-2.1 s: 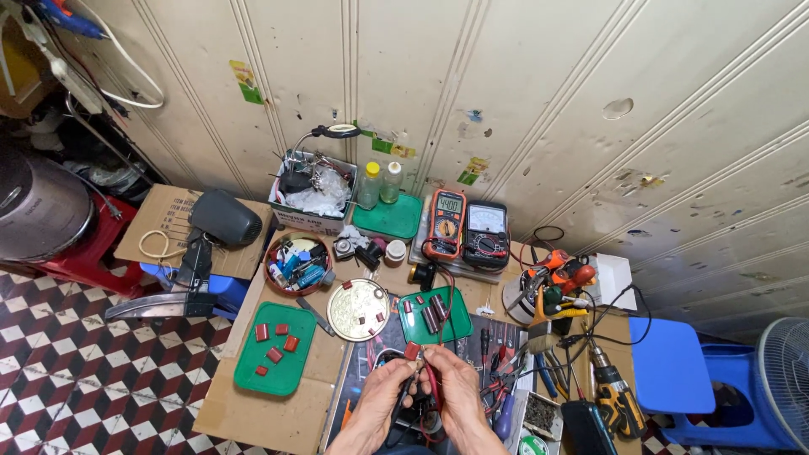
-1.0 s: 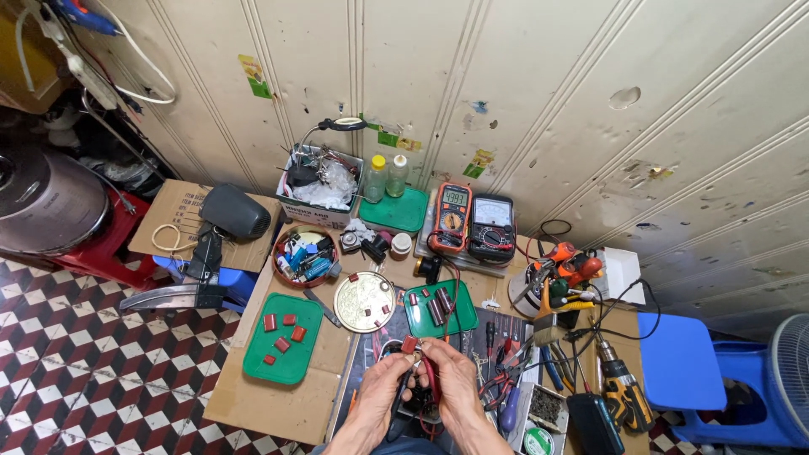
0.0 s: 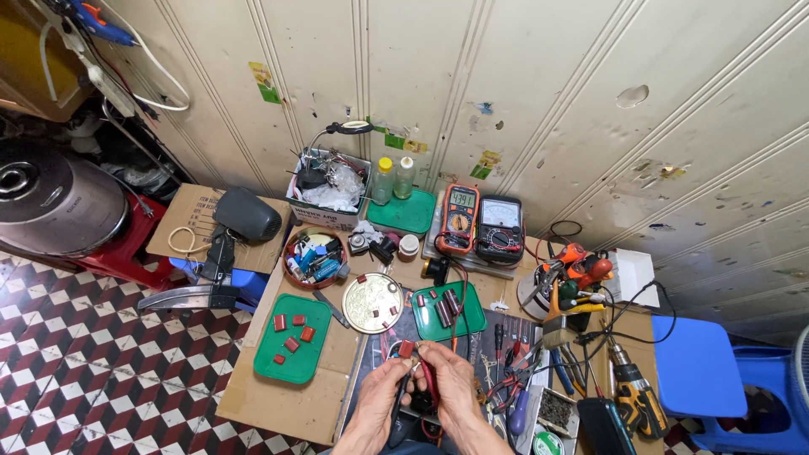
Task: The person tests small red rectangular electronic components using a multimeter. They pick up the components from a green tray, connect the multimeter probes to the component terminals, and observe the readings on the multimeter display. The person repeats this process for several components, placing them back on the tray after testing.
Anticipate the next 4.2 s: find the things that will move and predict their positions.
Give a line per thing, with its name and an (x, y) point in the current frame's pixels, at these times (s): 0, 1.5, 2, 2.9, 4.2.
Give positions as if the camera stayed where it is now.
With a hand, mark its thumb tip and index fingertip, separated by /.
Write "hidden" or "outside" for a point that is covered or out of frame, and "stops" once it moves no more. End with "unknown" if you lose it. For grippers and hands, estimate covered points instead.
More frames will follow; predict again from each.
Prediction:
red multimeter probe: (429, 379) (443, 390) (438, 391) stops
left hand: (407, 363)/(415, 368) (422, 368)/(428, 377) (417, 372)/(424, 380) stops
right hand: (424, 348)/(417, 345) (439, 355)/(431, 352) (433, 358)/(426, 354) stops

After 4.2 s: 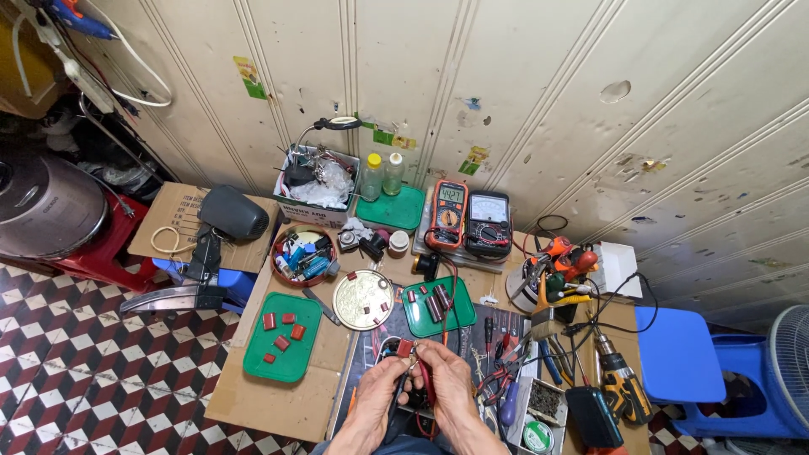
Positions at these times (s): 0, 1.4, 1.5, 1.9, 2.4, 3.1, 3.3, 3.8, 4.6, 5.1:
large red film capacitor: (404, 348) (398, 348) (393, 350) (350, 352) (334, 351) (334, 346) (334, 347) (330, 347) (324, 346) (318, 346)
red multimeter probe: (426, 379) (419, 377) (414, 380) (376, 384) (353, 378) (349, 367) (349, 366) (345, 366) (341, 366) (337, 367)
black multimeter probe: (399, 387) (393, 388) (388, 391) (346, 397) (333, 390) (336, 386) (338, 386) (336, 386) (332, 387) (327, 387)
left hand: (406, 361)/(413, 372) (399, 362)/(406, 370) (395, 363)/(402, 370) (354, 366)/(359, 372) (338, 368)/(347, 373) (341, 363)/(349, 364) (341, 363)/(349, 364) (337, 364)/(346, 364) (332, 365)/(341, 364) (328, 364)/(334, 364)
right hand: (422, 347)/(414, 345) (415, 348)/(408, 346) (412, 350)/(406, 348) (370, 352)/(364, 350) (354, 353)/(348, 352) (348, 344)/(343, 343) (347, 344)/(343, 343) (342, 344)/(338, 343) (337, 344)/(333, 342) (333, 345)/(329, 343)

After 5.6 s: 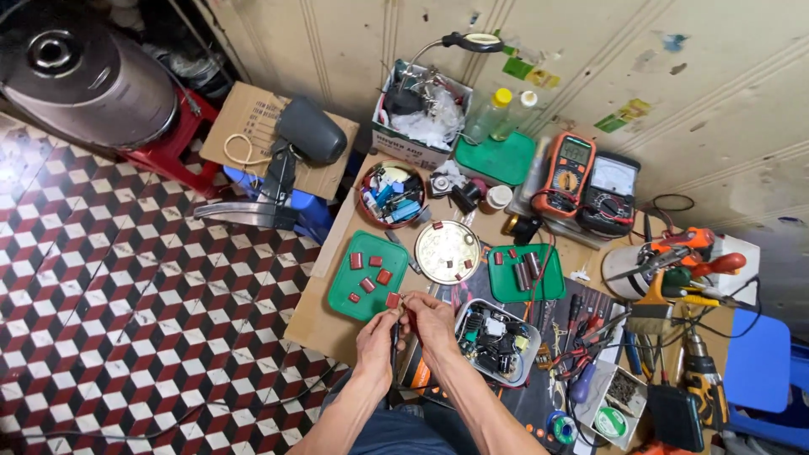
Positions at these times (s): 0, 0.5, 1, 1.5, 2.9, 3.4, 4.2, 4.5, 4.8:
small red film capacitor: (437, 225) (437, 225) (437, 225) hidden (489, 289) (494, 300) (512, 319) (506, 315) (505, 315)
red multimeter probe: (412, 320) (413, 316) (470, 345) (497, 352) (512, 355) (510, 365) (530, 378) (514, 375) (513, 374)
black multimeter probe: (394, 336) (396, 343) (460, 330) (487, 333) (505, 331) (504, 341) (524, 346) (503, 342) (502, 341)
left hand: (395, 312)/(401, 313) (389, 315)/(397, 317) (461, 293)/(469, 301) (431, 251)/(434, 224) (482, 292)/(489, 285) (486, 304)/(494, 297) (503, 331)/(507, 316) (498, 320)/(498, 311) (499, 322)/(501, 307)
right hand: (408, 299)/(402, 300) (410, 298)/(404, 296) (469, 320)/(456, 324) (484, 340)/(473, 334) (504, 342)/(490, 331) (499, 353)/(487, 348) (518, 356)/(517, 338) (499, 357)/(495, 340) (497, 353)/(490, 341)

